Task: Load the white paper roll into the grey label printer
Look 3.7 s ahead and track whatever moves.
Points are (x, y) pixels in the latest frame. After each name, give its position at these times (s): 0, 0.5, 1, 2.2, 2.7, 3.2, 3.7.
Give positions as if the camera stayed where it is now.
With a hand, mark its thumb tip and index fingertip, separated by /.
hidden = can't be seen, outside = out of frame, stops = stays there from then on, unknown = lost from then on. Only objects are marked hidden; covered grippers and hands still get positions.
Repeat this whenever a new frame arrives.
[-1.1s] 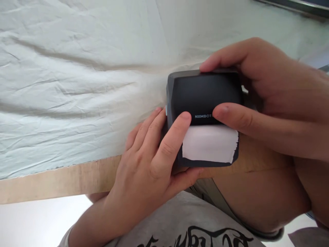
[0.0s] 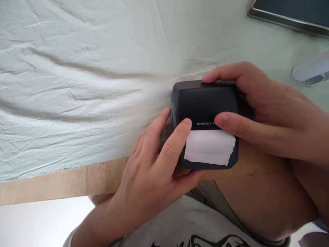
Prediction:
white paper roll with black core: (210, 146) (210, 146) (210, 146) (210, 146) (204, 122) (210, 114) outside
left hand: (197, 160)/(192, 122) (199, 158)/(177, 108) (207, 165)/(176, 102) (203, 157)/(179, 106) (206, 158)/(174, 109) stops

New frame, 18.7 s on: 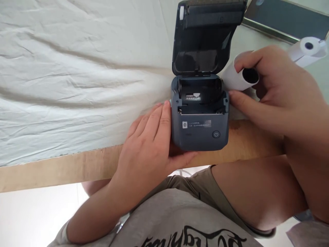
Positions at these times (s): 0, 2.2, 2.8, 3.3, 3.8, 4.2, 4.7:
white paper roll with black core: (241, 74) (196, 96) (204, 115) (205, 128) stops
left hand: (198, 146)/(173, 103) (200, 149)/(180, 98) (190, 149)/(198, 129) (190, 145)/(196, 127) (195, 145)/(188, 109) (202, 152)/(179, 95) (203, 150)/(178, 93)
right hand: (227, 97)/(224, 79) (199, 88)/(209, 87) unknown

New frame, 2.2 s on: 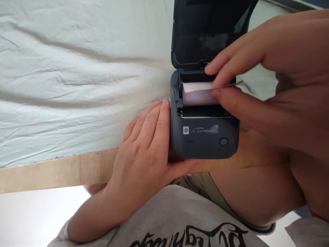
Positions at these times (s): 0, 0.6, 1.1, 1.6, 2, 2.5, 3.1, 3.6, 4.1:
grey label printer: (204, 113) (205, 108) (205, 110) (205, 110) (205, 111) (205, 111) (205, 110) (207, 108) (209, 103)
white paper roll with black core: (200, 94) (208, 116) (210, 133) (213, 130) stops
left hand: (203, 155)/(181, 96) (192, 154)/(201, 132) (192, 150)/(199, 131) (198, 150)/(190, 109) (205, 159)/(179, 93) (206, 156)/(178, 91) (203, 154)/(182, 87) (201, 153)/(179, 95) (196, 145)/(179, 86)

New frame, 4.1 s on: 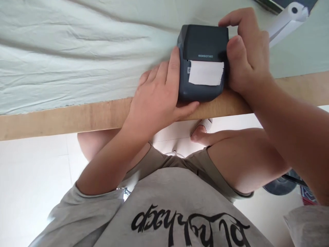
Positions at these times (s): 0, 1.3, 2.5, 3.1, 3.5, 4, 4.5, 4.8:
white paper roll with black core: (206, 73) (206, 73) (206, 73) (206, 73) (206, 73) (201, 59) (238, 47) (260, 39)
left hand: (191, 102)/(179, 50) (193, 102)/(173, 43) (189, 102)/(174, 47) (191, 102)/(177, 53) (194, 101)/(179, 60) (194, 102)/(179, 58) (190, 103)/(177, 59) (190, 103)/(178, 56)
right hand: (231, 39)/(210, 30) (212, 41)/(203, 23) (226, 46)/(205, 28) (214, 54)/(206, 22) (222, 24)/(216, 13) (206, 49)/(201, 45) unknown

